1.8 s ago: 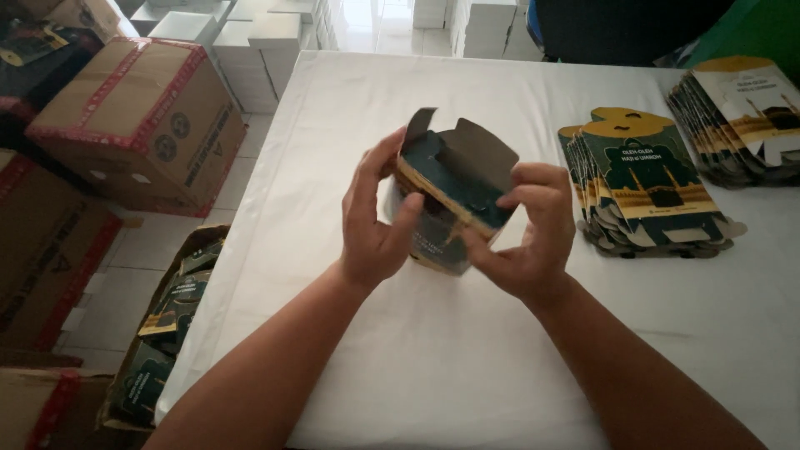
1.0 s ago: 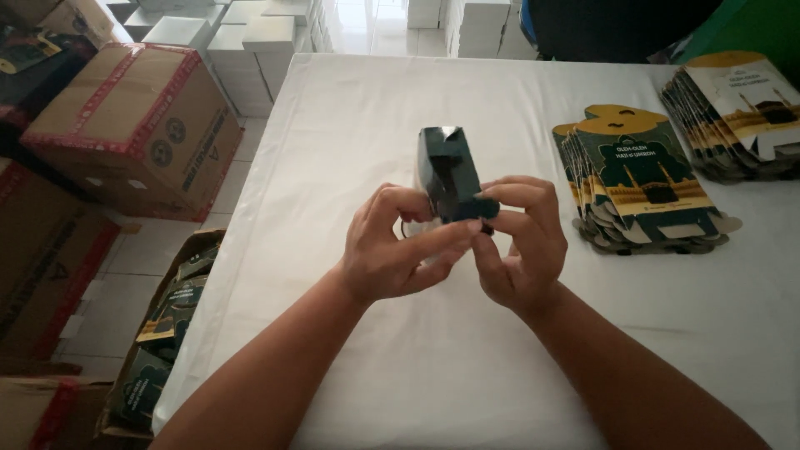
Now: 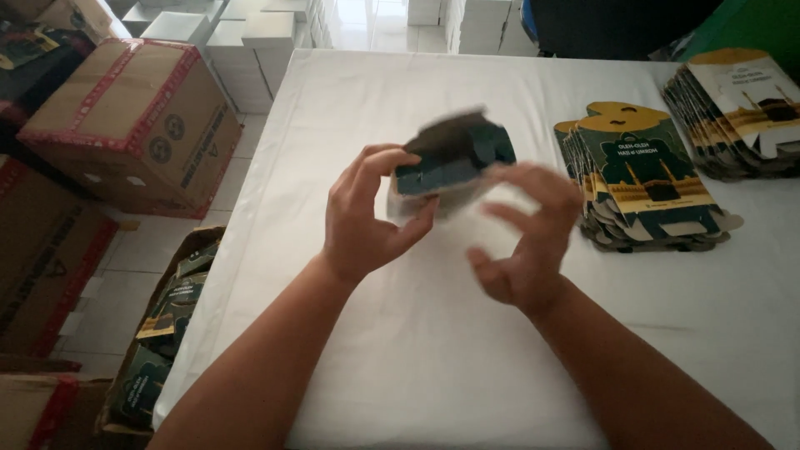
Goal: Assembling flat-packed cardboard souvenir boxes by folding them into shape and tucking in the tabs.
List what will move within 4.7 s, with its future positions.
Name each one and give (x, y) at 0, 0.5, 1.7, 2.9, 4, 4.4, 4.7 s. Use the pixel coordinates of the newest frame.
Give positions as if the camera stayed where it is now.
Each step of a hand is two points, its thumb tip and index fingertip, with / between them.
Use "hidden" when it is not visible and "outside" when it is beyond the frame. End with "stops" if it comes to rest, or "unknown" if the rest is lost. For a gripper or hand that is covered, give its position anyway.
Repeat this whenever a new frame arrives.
dark green and gold souvenir box: (448, 169) (457, 176) (446, 182) (445, 168) (463, 185) stops
left hand: (435, 199)/(414, 159) (440, 201)/(448, 174) (448, 202)/(451, 169) (434, 191)/(422, 158) (465, 242)/(465, 201) (461, 235)/(450, 192) (462, 238)/(450, 193)
right hand: (469, 253)/(480, 208) (456, 204)/(473, 190) (476, 200)/(459, 167) (470, 189)/(486, 153) (458, 214)/(510, 143) (472, 197)/(496, 146) (475, 196)/(497, 150)

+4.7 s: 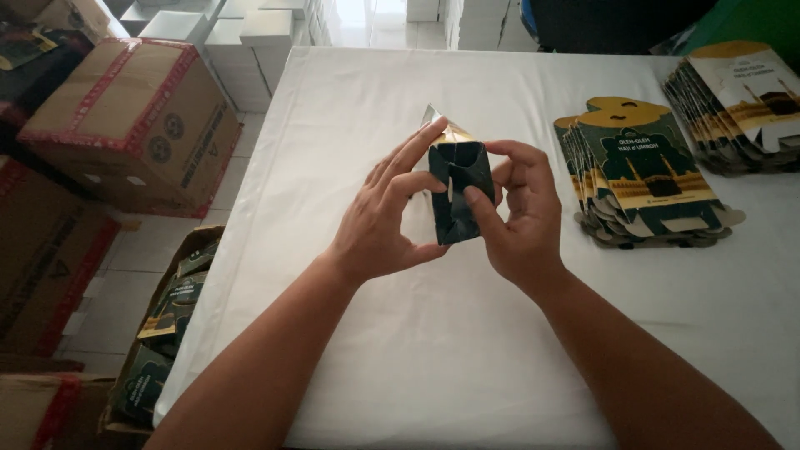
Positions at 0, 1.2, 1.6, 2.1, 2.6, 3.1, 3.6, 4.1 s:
dark green and gold souvenir box: (459, 181) (452, 187) (453, 178) (450, 128) (449, 185) (429, 181) (450, 204) (433, 193)
left hand: (461, 234)/(447, 189) (457, 245)/(432, 173) (457, 224)/(442, 169) (389, 150)/(374, 123) (452, 212)/(407, 121) (437, 201)/(401, 125) (455, 227)/(430, 142) (396, 181)/(400, 140)
right hand: (473, 193)/(494, 145) (450, 236)/(488, 156) (450, 223)/(479, 174) (475, 182)/(534, 119) (490, 175)/(490, 143) (501, 173)/(492, 156) (510, 224)/(509, 183) (477, 187)/(485, 163)

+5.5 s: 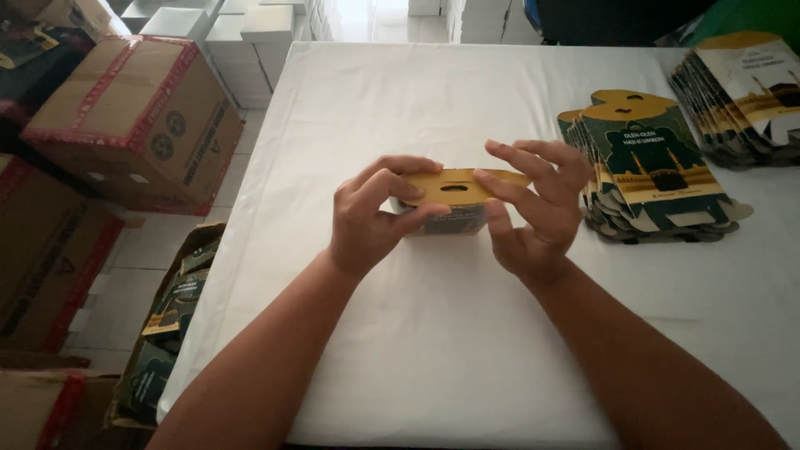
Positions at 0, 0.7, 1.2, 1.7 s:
dark green and gold souvenir box: (450, 202) (452, 173) (444, 161) (280, 168)
left hand: (450, 207)/(418, 196) (411, 174)/(397, 105) (433, 208)/(398, 142) (247, 198)/(249, 184)
right hand: (490, 202)/(473, 178) (493, 166)/(544, 108) (448, 182)/(461, 154) (439, 223)/(436, 203)

